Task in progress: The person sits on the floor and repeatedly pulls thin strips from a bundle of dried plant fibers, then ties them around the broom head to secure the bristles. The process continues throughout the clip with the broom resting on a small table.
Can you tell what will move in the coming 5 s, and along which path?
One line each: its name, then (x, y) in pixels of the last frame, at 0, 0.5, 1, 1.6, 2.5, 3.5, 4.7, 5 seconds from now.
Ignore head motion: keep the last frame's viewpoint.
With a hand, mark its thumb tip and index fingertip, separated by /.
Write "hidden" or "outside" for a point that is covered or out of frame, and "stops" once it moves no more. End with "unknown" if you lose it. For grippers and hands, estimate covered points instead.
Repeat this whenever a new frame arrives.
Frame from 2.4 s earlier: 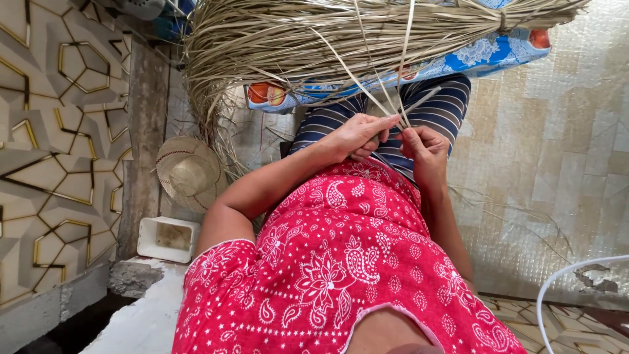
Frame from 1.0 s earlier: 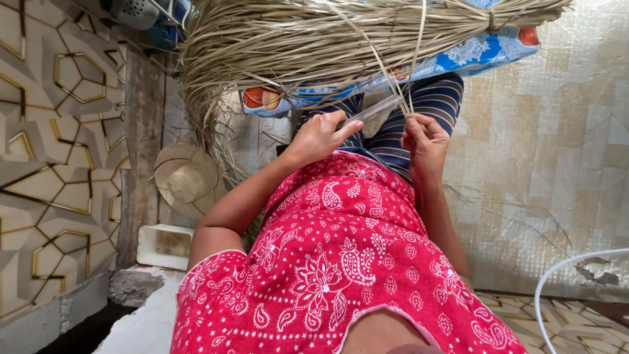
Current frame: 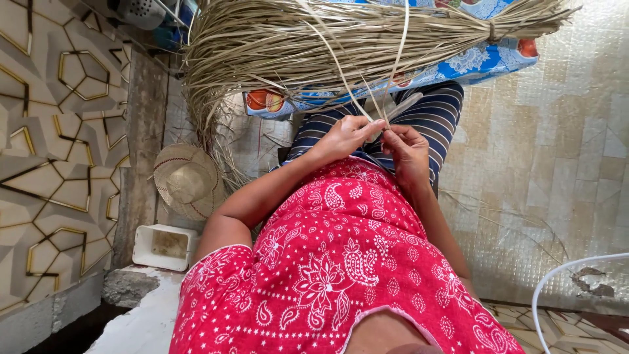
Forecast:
metal knife: (393, 115) (391, 115) (390, 113) (286, 44) (394, 115) (266, 37) (398, 114) (395, 117)
few thin dried fiber strips: (362, 79) (351, 81) (351, 80) (383, 104) (346, 75) (350, 95) (354, 68) (352, 77)
left hand: (385, 121)/(371, 138) (383, 123)/(371, 141) (384, 115)/(372, 140) (280, 45)/(285, 82) (386, 122)/(380, 141) (258, 50)/(267, 83) (394, 125)/(375, 131) (390, 121)/(374, 144)
right hand: (386, 133)/(388, 128) (380, 134)/(378, 132) (385, 137)/(384, 145) (436, 153)/(430, 157) (385, 132)/(379, 140) (424, 146)/(417, 150) (387, 131)/(384, 129) (389, 135)/(384, 147)

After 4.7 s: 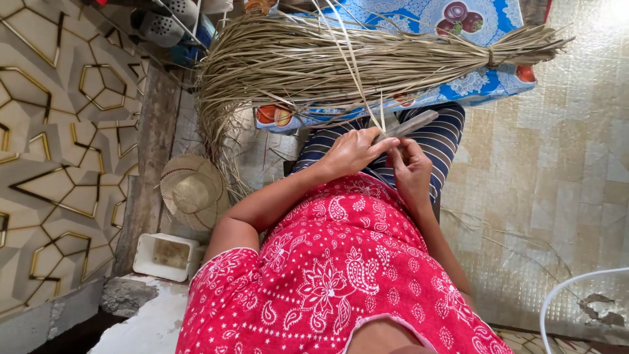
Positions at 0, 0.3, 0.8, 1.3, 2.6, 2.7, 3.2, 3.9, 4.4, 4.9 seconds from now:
metal knife: (401, 131) (398, 133) (349, 101) (317, 99) (275, 66) (298, 78) (396, 129) (382, 131) (373, 132) (386, 141)
few thin dried fiber strips: (360, 87) (358, 95) (356, 116) (381, 90) (373, 98) (380, 94) (352, 102) (393, 93) (363, 91) (347, 108)
left hand: (397, 141)/(379, 147) (393, 137)/(378, 158) (340, 97)/(336, 133) (323, 74)/(337, 108) (278, 36)/(294, 79) (329, 74)/(329, 111) (392, 128)/(373, 156) (304, 88)/(301, 108) (371, 143)/(353, 156) (381, 136)/(368, 166)
right hand: (390, 147)/(387, 144) (392, 150)/(387, 162) (425, 165)/(416, 173) (428, 146)/(417, 155) (444, 159)/(435, 168) (429, 152)/(422, 162) (396, 153)/(392, 162) (443, 144)/(433, 156) (407, 143)/(399, 154) (391, 156)/(386, 169)

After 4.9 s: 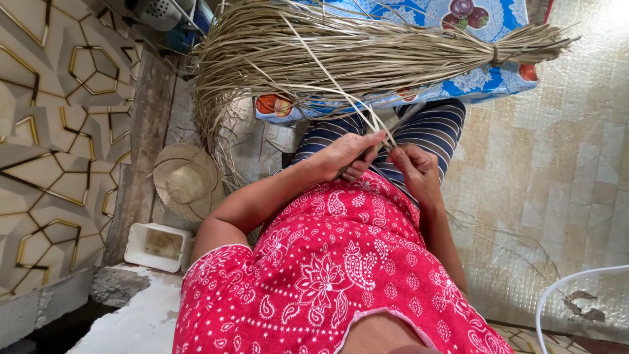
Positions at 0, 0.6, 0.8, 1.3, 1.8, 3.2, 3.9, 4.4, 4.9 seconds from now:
metal knife: (387, 134) (258, 48) (330, 106) (397, 131) (385, 137) (299, 81) (390, 141) (388, 134) (352, 68)
few thin dried fiber strips: (349, 98) (362, 97) (415, 86) (362, 86) (363, 91) (369, 111) (338, 132) (332, 106) (349, 106)
left hand: (382, 129)/(369, 158) (255, 44)/(262, 84) (323, 107)/(310, 131) (385, 135)/(372, 160) (382, 131)/(376, 158) (289, 82)/(293, 117) (392, 148)/(375, 163) (377, 138)/(370, 159) (342, 72)/(343, 94)
right hand: (392, 149)/(386, 162) (462, 158)/(453, 166) (456, 141)/(444, 152) (395, 143)/(384, 154) (392, 144)/(380, 159) (444, 163)/(435, 175) (387, 152)/(385, 148) (382, 152)/(382, 151) (394, 161)/(386, 166)

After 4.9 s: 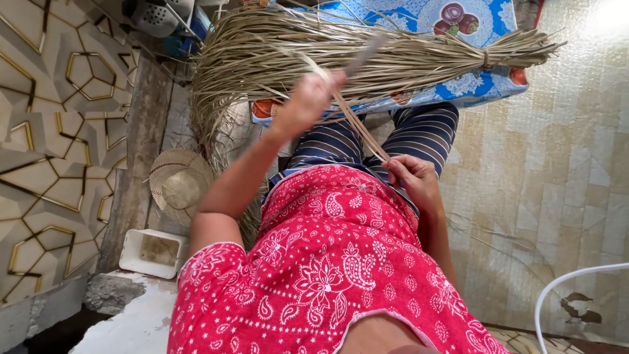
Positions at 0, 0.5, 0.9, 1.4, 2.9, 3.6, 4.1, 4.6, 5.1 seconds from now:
metal knife: (348, 71) (377, 130) (389, 127) (375, 130) (378, 106) (307, 109) (403, 131) (293, 89) (365, 133)
few thin dried fiber strips: (346, 108) (355, 91) (351, 91) (348, 95) (357, 99) (367, 102) (356, 112) (364, 113) (391, 90)
left hand: (339, 74)/(340, 96) (373, 137)/(356, 148) (381, 139)/(377, 148) (375, 130)/(377, 135) (378, 113)/(365, 131) (309, 64)/(342, 97) (397, 134)/(395, 151) (315, 46)/(327, 70) (364, 138)/(356, 145)
right hand: (390, 163)/(383, 167) (383, 151)/(377, 151) (384, 144)/(377, 146) (381, 146)/(378, 151) (396, 142)/(394, 151) (421, 148)/(417, 155) (397, 150)/(395, 159) (446, 170)/(443, 176) (409, 148)/(403, 154)

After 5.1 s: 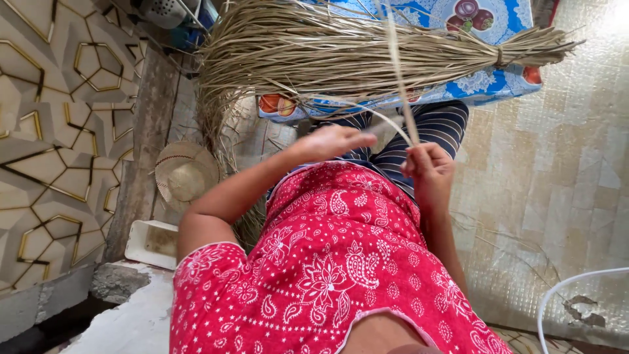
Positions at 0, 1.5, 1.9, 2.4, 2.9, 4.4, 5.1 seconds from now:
metal knife: (374, 131) (391, 87) (415, 117) (394, 82) hidden (405, 124) (398, 126)
few thin dried fiber strips: (401, 87) (389, 109) (379, 91) (393, 104) (413, 80) (373, 90) (369, 95)
left hand: (372, 136)/(364, 142) (390, 100)/(388, 110) (417, 127)/(402, 135) (394, 90)/(384, 104) unknown
right hand: (417, 147)/(411, 152) (466, 188)/(462, 190) (411, 145)/(408, 134) (429, 169)/(428, 171) (440, 167)/(437, 166) (399, 147)/(400, 147) (395, 155)/(398, 153)

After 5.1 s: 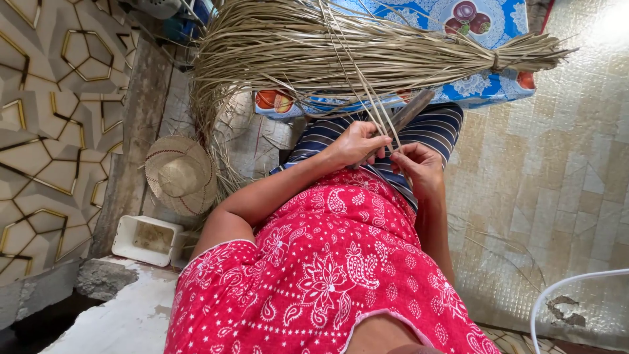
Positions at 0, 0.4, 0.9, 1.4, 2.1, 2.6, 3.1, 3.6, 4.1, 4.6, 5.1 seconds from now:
metal knife: (396, 125) (402, 124) (397, 121) (405, 133) (373, 92) (392, 109) (409, 124) (307, 27) (421, 119) (423, 118) (396, 138)
few thin dried fiber strips: (369, 93) (371, 89) (368, 91) (371, 90) (391, 99) (385, 96) (374, 99) (384, 84) (379, 94) (388, 88) (395, 89)
left hand: (392, 138)/(388, 143) (390, 147)/(389, 143) (389, 143)/(387, 142) (402, 144)/(398, 152) (373, 90)/(384, 96) (389, 119)/(388, 124) (405, 130)/(404, 143) (325, 12)/(334, 30) (420, 126)/(418, 132) (417, 124)/(418, 130) (394, 151)/(386, 152)
right hand: (392, 154)/(396, 152) (396, 148)/(395, 148) (391, 154)/(391, 152) (394, 150)/(394, 150) (415, 163)/(415, 165) (412, 153)/(411, 156) (408, 155)/(407, 158) (425, 159)/(424, 163) (408, 142)/(408, 146) (422, 138)/(416, 139) (429, 138)/(428, 138)

